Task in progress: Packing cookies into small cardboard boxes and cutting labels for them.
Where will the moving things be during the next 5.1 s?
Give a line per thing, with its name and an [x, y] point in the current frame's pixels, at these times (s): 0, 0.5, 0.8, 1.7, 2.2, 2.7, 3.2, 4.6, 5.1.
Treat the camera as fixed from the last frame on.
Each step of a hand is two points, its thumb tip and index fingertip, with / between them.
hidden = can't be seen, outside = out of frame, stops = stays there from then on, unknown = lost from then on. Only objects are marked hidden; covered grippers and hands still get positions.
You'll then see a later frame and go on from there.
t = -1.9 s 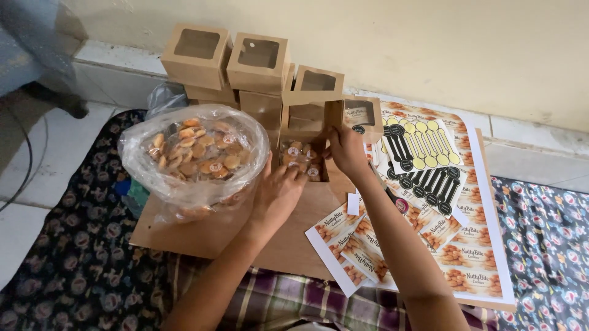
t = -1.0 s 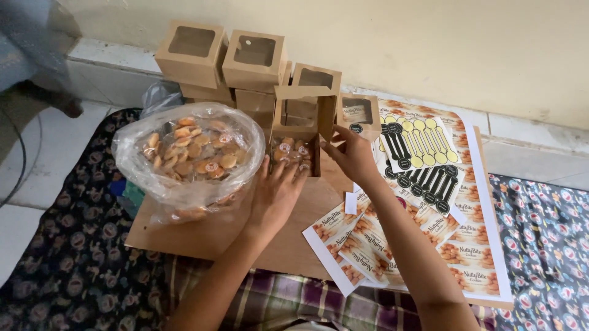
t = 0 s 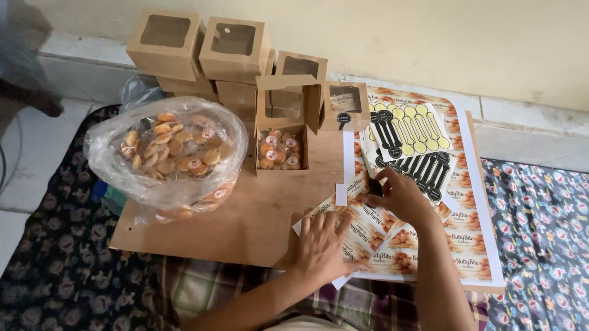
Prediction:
black-handled scissors: [374, 182] [360, 178] [364, 177] [370, 169] [371, 169] [361, 180] [349, 236] [343, 227] [336, 221]
strip of printed cookie labels: [331, 210] [329, 198] [330, 195] [337, 192] [339, 192] [341, 189] stops
left hand: [366, 265]/[345, 208] [331, 226]/[325, 187] [314, 213]/[299, 180] [313, 206]/[306, 177] [314, 208]/[318, 187] [311, 194]/[313, 182] [305, 194]/[306, 178] [310, 197]/[306, 177] [315, 200]/[306, 176]
right hand: [361, 200]/[377, 180] [347, 189]/[354, 186] [355, 190]/[378, 178] [362, 183]/[377, 173] [363, 184]/[376, 173] [368, 197]/[373, 187] [364, 252]/[353, 245] [360, 238]/[351, 235] [348, 231]/[339, 242]

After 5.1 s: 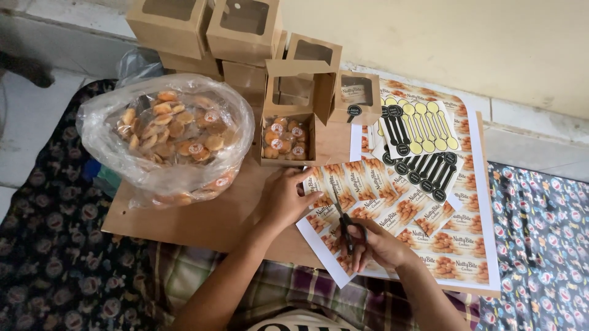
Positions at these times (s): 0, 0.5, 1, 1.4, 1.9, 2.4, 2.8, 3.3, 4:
left hand: [319, 194]/[311, 169] [318, 196]/[312, 168] [318, 196]/[312, 167] [317, 195]/[311, 167] [317, 202]/[317, 193] [326, 217]/[331, 211] [325, 197]/[330, 204] [325, 199]/[327, 206] [321, 202]/[325, 208]

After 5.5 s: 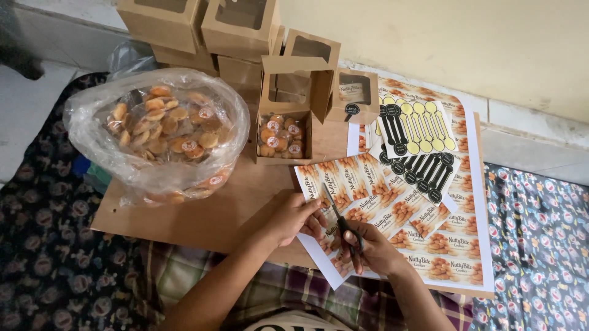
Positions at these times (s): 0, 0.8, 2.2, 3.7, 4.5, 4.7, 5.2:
black-handled scissors: [340, 220] [345, 227] [346, 198] [342, 192] stops
strip of printed cookie labels: [342, 180] [345, 187] [356, 175] [351, 173] stops
left hand: [320, 201]/[323, 208] [315, 198]/[322, 202] [329, 187]/[330, 189] [327, 181]/[326, 186] stops
right hand: [347, 233]/[339, 243] [350, 243]/[342, 251] [353, 209]/[341, 217] [347, 194]/[335, 208] [344, 197]/[334, 208] stops

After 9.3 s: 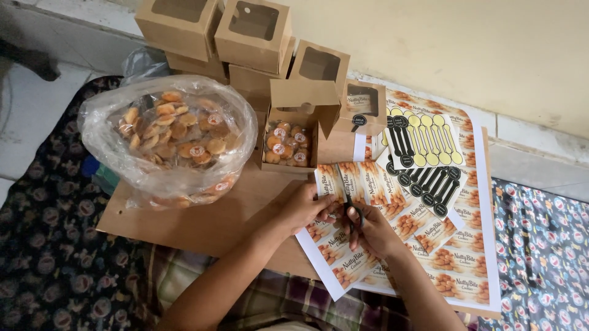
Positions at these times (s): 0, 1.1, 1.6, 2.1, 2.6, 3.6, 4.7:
black-handled scissors: [349, 200] [350, 196] [350, 194] [365, 177] [365, 164] [376, 171] [360, 182]
strip of printed cookie labels: [359, 184] [364, 187] [380, 181] stops
single printed cookie label: hidden [329, 188] [331, 185] [332, 185] [333, 179] [347, 171] [341, 152]
left hand: [335, 195]/[334, 200] [335, 200]/[333, 204] [336, 199]/[334, 203] [336, 197]/[335, 200] [332, 181]/[331, 185] [338, 164]/[338, 176] [349, 168]/[349, 175]
right hand: [351, 207]/[343, 219] [349, 200]/[346, 218] [350, 200]/[347, 216] [355, 184]/[352, 191] [345, 174]/[350, 166] [362, 179]/[365, 182] [363, 190]/[343, 196]

